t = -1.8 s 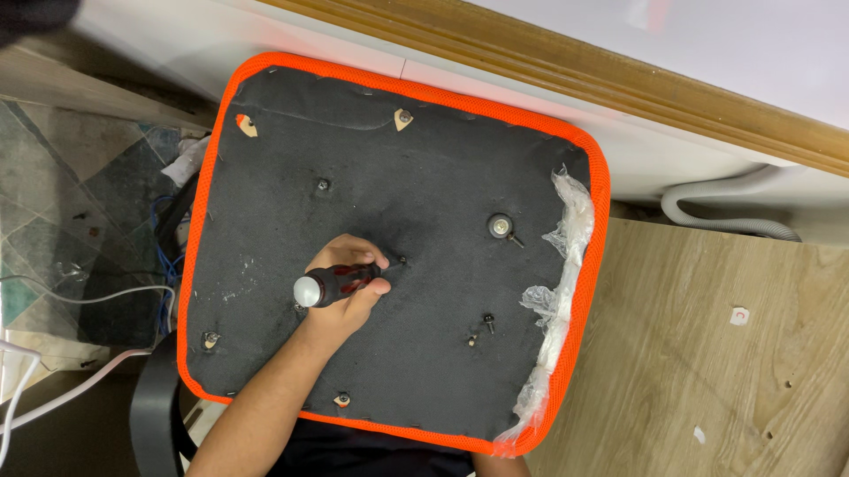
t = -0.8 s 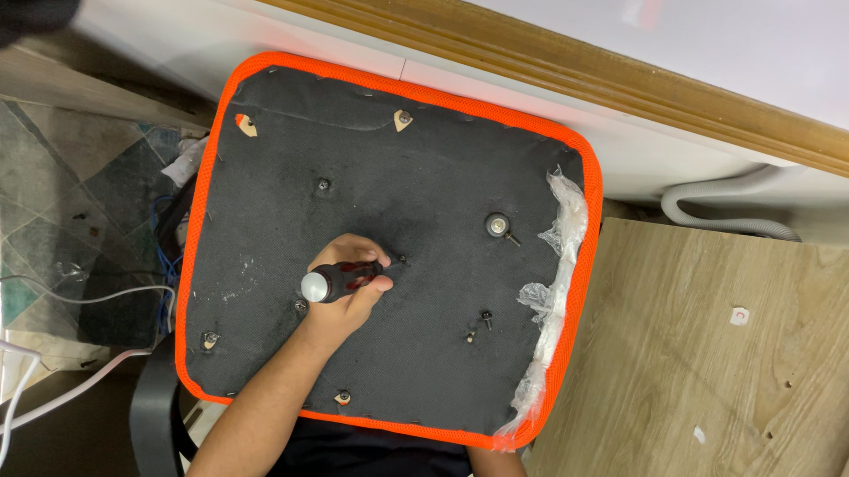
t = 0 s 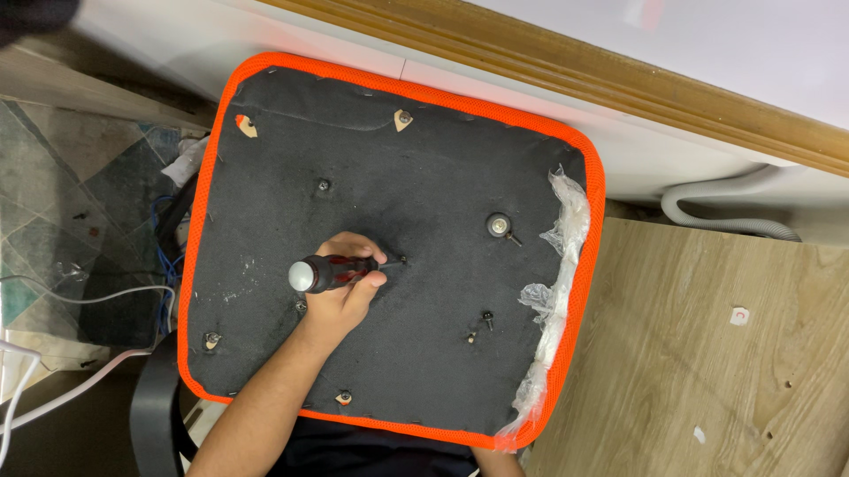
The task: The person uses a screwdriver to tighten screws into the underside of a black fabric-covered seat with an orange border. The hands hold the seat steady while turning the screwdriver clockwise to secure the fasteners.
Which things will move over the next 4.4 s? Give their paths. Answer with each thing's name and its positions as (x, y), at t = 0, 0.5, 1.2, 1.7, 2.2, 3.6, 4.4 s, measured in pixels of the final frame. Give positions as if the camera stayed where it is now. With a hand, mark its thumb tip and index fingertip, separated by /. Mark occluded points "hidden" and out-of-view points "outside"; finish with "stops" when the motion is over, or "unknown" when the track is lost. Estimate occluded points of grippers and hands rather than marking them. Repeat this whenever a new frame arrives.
black and red screwdriver: (336, 272) (372, 270) (364, 281) (402, 302) (471, 274) (466, 321) (473, 313)
left hand: (385, 275)/(366, 252) (407, 276)/(394, 259) (406, 283)/(397, 262) (424, 288)/(418, 260) (398, 268)/(414, 251) (408, 269)/(403, 260) (413, 267)/(416, 252)
right hand: (456, 384)/(460, 384) (469, 413)/(475, 412) (393, 269)/(410, 267) (404, 269)/(414, 267) (411, 262)/(422, 259) (434, 310)/(441, 280) (430, 297)/(467, 293)

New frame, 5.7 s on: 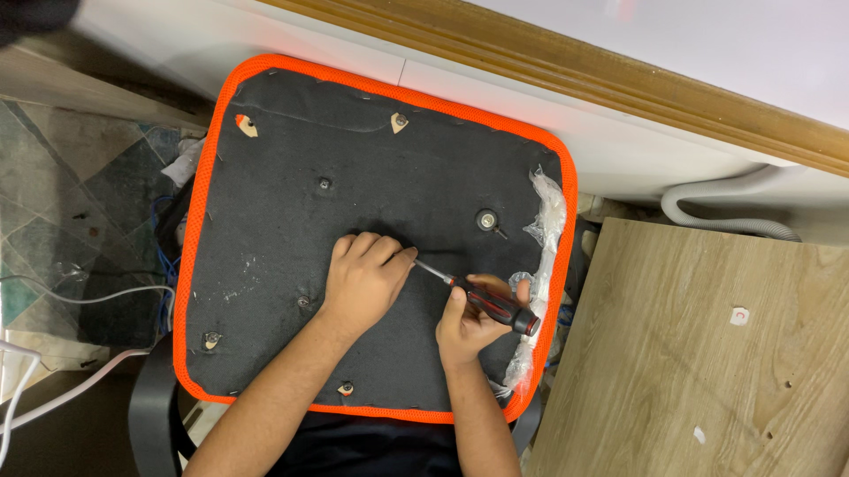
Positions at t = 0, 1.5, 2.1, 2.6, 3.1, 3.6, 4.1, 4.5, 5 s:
right hand: (460, 288)/(528, 282) (462, 288)/(519, 286) (462, 290)/(510, 283) (465, 289)/(499, 280) (459, 292)/(499, 286) (464, 296)/(510, 287) (461, 300)/(511, 284) (463, 307)/(504, 284) (467, 310)/(506, 286)

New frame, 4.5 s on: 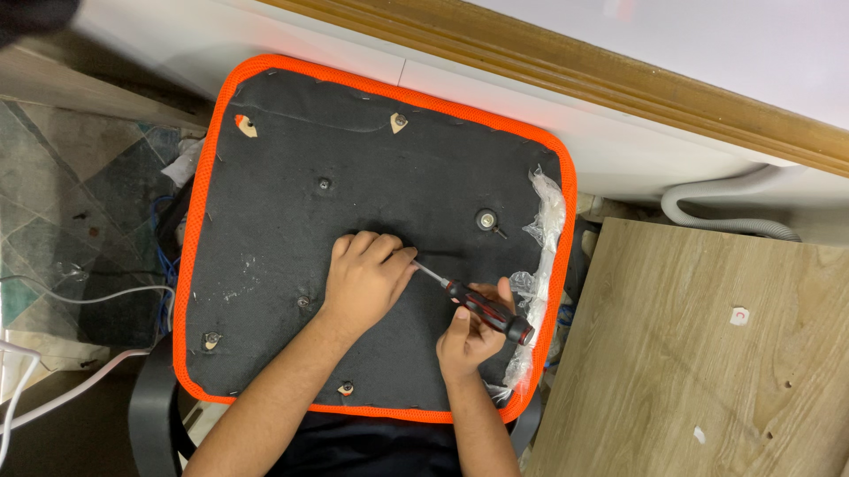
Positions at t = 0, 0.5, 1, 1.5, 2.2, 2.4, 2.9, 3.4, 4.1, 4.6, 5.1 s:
black and red screwdriver: (474, 299) (472, 299) (472, 299) (475, 294) (475, 294) (475, 295) (471, 302) (482, 280) (477, 288) (484, 255) (485, 253)
right hand: (463, 307)/(504, 284) (467, 310)/(507, 286) (462, 303)/(495, 292) (468, 302)/(499, 291) (465, 300)/(506, 293) (467, 303)/(506, 290) (460, 303)/(507, 287) (468, 285)/(498, 257) (457, 287)/(494, 270) (474, 262)/(500, 238) (487, 254)/(496, 232)

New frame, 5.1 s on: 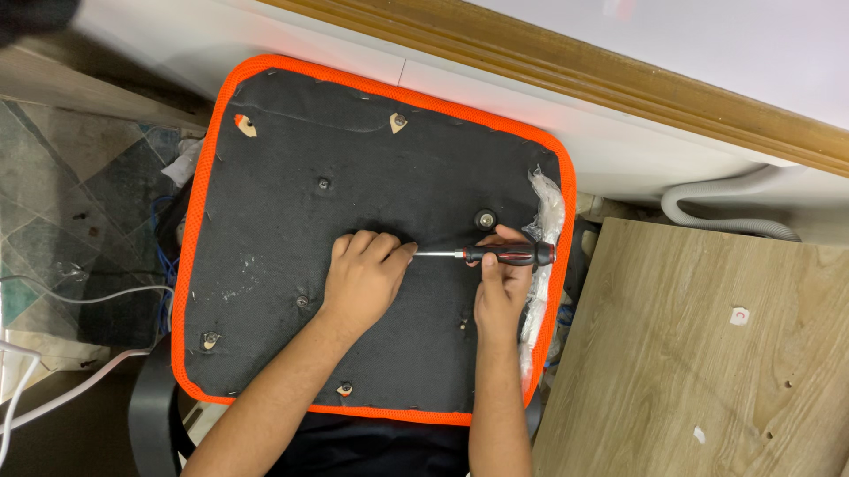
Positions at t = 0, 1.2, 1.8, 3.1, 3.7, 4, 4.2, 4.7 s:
right hand: (487, 254)/(496, 232) (481, 266)/(474, 247) (481, 256)/(501, 236) (494, 255)/(519, 231) (495, 253)/(526, 234) (484, 257)/(525, 232) (481, 257)/(522, 231) (484, 258)/(515, 232)

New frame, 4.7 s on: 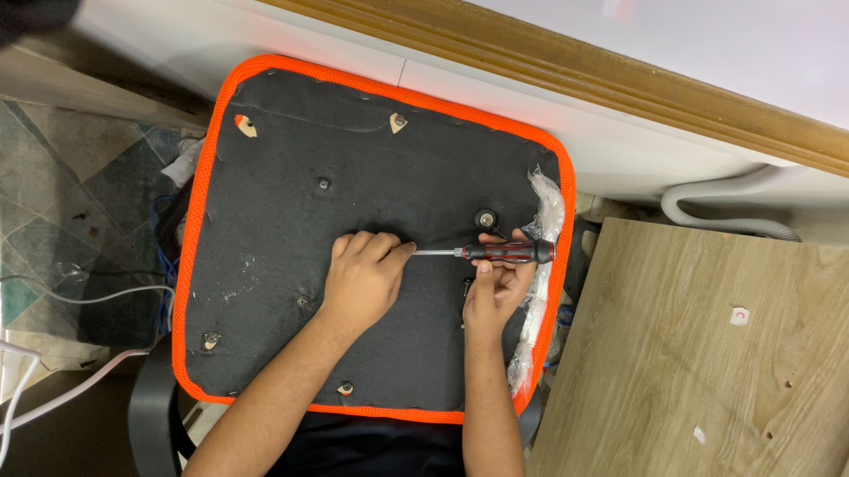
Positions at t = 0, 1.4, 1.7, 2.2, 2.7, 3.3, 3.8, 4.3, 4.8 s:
right hand: (484, 259)/(516, 232) (488, 258)/(520, 237) (485, 259)/(518, 235) (486, 256)/(513, 242) (482, 261)/(516, 241) (494, 259)/(523, 239) (485, 259)/(523, 237) (484, 261)/(530, 237) (471, 265)/(533, 251)

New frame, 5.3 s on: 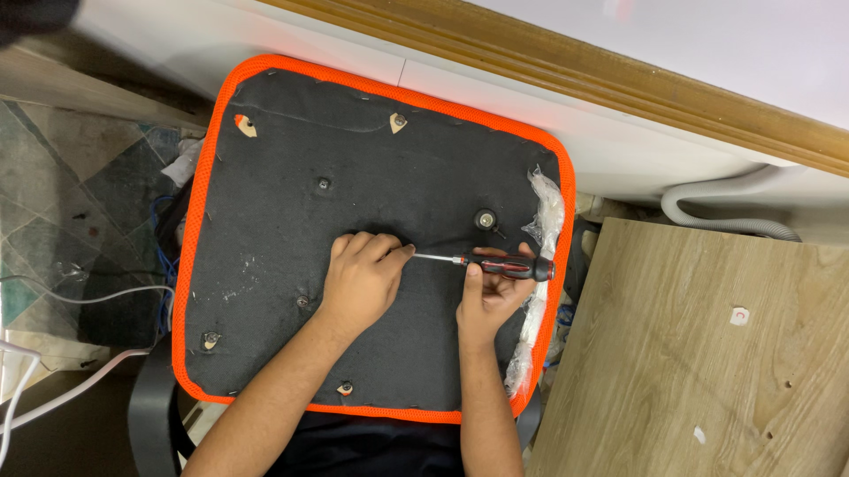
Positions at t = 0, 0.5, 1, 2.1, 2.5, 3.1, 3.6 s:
right hand: (474, 266)/(521, 247) (474, 264)/(521, 246) (467, 268)/(527, 244) (466, 266)/(503, 249) (466, 269)/(509, 242) (466, 272)/(516, 244) (464, 275)/(516, 245)

